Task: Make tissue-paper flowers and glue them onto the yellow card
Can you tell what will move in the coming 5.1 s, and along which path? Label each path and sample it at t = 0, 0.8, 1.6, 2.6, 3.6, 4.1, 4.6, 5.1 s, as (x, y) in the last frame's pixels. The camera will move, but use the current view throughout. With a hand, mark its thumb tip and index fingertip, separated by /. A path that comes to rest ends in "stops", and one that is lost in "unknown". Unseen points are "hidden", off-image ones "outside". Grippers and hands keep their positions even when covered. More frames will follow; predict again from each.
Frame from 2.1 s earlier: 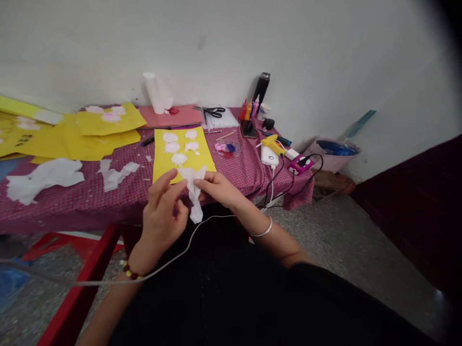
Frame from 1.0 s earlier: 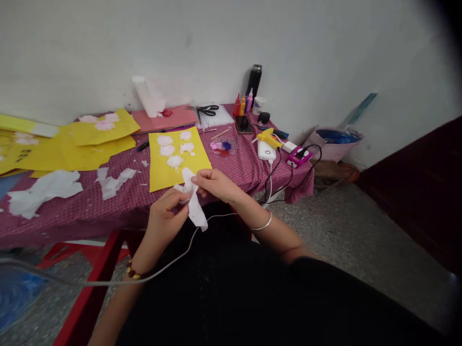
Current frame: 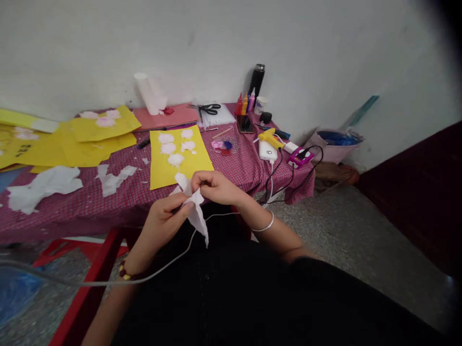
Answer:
white tissue paper sheet: (195, 207) (194, 217) (199, 205) (199, 215) (194, 206) (197, 192) (182, 195) (179, 185)
left hand: (193, 205)/(194, 211) (189, 202)/(190, 200) (189, 213)/(193, 218) (199, 208)/(195, 206) (182, 204)/(186, 200) (169, 185)/(179, 197) (186, 193)/(184, 192) (184, 198)/(181, 194)
right hand: (202, 192)/(198, 192) (193, 193)/(198, 192) (198, 182)/(203, 183) (197, 189)/(199, 190) (205, 191)/(209, 190) (211, 186)/(220, 189) (203, 196)/(193, 192) (186, 186)/(191, 187)

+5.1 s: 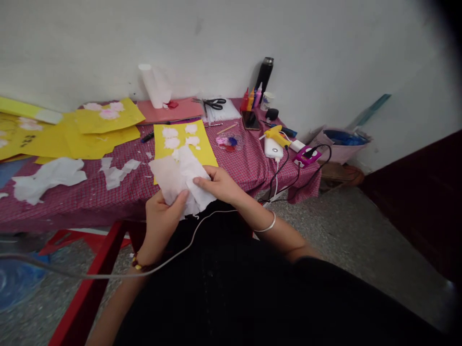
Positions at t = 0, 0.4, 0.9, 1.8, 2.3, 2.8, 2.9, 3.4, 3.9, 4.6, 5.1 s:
white tissue paper sheet: (183, 181) (186, 181) (186, 192) (191, 199) (199, 198) (202, 204) (202, 204) (200, 199) (195, 199) (197, 200) (198, 199)
left hand: (188, 194)/(185, 190) (187, 188)/(184, 183) (184, 188)/(180, 181) (184, 187)/(178, 187) (198, 194)/(191, 188) (199, 198)/(192, 201) (198, 198)/(191, 201) (192, 193)/(184, 188) (188, 194)/(189, 190) (190, 195)/(186, 195) (190, 194)/(187, 193)
right hand: (191, 182)/(195, 183) (193, 178)/(198, 181) (189, 195)/(190, 191) (192, 180)/(200, 184) (193, 180)/(199, 184) (194, 176)/(203, 179) (195, 176)/(203, 180) (192, 191)/(190, 174) (195, 194)/(182, 176) (200, 187)/(192, 183) (199, 186)/(195, 183)

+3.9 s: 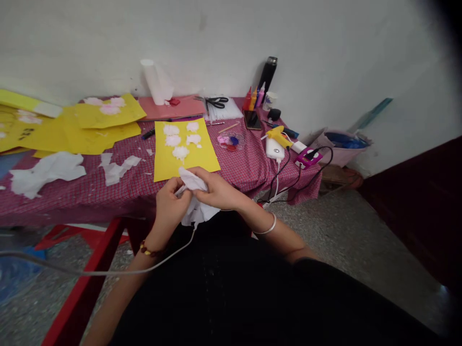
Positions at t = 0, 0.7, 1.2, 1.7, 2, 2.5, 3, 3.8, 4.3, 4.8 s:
white tissue paper sheet: (195, 197) (197, 199) (199, 198) (198, 198) (196, 197) (194, 186) (188, 189) (190, 186) (189, 188) (189, 182)
left hand: (189, 192)/(190, 188) (190, 194)/(186, 193) (191, 192)/(187, 192) (194, 191)/(185, 194) (191, 190)/(185, 192) (192, 187)/(189, 182) (189, 190)/(183, 179) (193, 186)/(186, 177) (194, 188)/(190, 179) (189, 183)/(188, 176)
right hand: (196, 192)/(183, 174) (201, 186)/(192, 182) (199, 185)/(196, 182) (197, 185)/(197, 184) (197, 185)/(197, 185) (196, 181)/(194, 179) (196, 182)/(194, 180) (197, 178)/(194, 173) (198, 186)/(189, 175) (195, 183)/(194, 181)

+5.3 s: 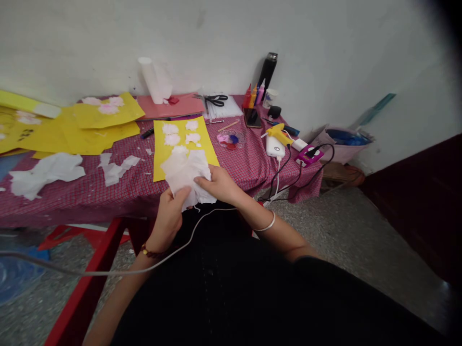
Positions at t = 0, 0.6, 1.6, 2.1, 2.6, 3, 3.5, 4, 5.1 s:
left hand: (191, 186)/(191, 182) (192, 188)/(190, 181) (192, 187)/(187, 180) (194, 184)/(189, 178) (204, 195)/(200, 196) (191, 187)/(186, 186) (184, 185)/(182, 178) (190, 183)/(187, 180) (188, 188)/(190, 179)
right hand: (195, 179)/(194, 176) (196, 180)/(195, 177) (197, 175)/(195, 171) (195, 177)/(195, 174) (197, 173)/(198, 172) (203, 184)/(205, 184) (206, 182)/(198, 176) (195, 185)/(188, 175) (194, 184)/(191, 176)

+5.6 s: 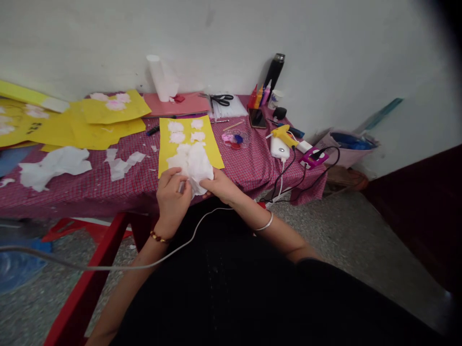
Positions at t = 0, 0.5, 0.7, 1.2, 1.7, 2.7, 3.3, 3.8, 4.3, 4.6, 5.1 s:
white tissue paper sheet: (193, 166) (191, 177) (189, 180) (187, 180) (197, 187) (200, 199) (201, 201) (201, 199) (202, 202) stops
left hand: (186, 182)/(189, 181) (170, 175)/(174, 171) (181, 177)/(186, 174) (183, 183)/(176, 174) (194, 190)/(191, 182) (193, 184)/(195, 187) (191, 187)/(193, 189) (188, 185)/(192, 189) (190, 184)/(189, 184) (189, 182)/(188, 183) (187, 181)/(188, 184)
right hand: (199, 185)/(196, 176) (206, 186)/(199, 180) (206, 189)/(195, 184) (207, 182)/(200, 175) (200, 176)/(203, 175) (199, 182)/(187, 177) (198, 184)/(183, 178) (197, 184)/(188, 181) (197, 183)/(185, 179) stops

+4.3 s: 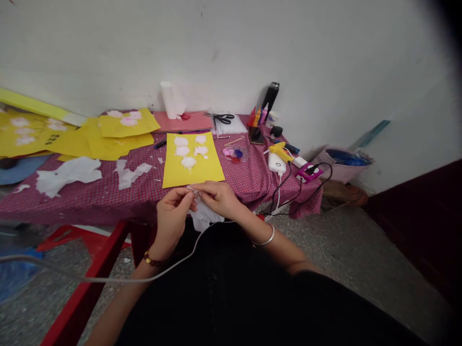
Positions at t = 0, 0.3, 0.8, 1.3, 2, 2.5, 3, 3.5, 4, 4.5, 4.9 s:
right hand: (199, 192)/(189, 188) (199, 193)/(188, 190) (199, 194)/(187, 190) (198, 195)/(186, 190) (198, 197)/(187, 192) (198, 196)/(186, 193) (198, 194)/(192, 194) (198, 194)/(196, 195) stops

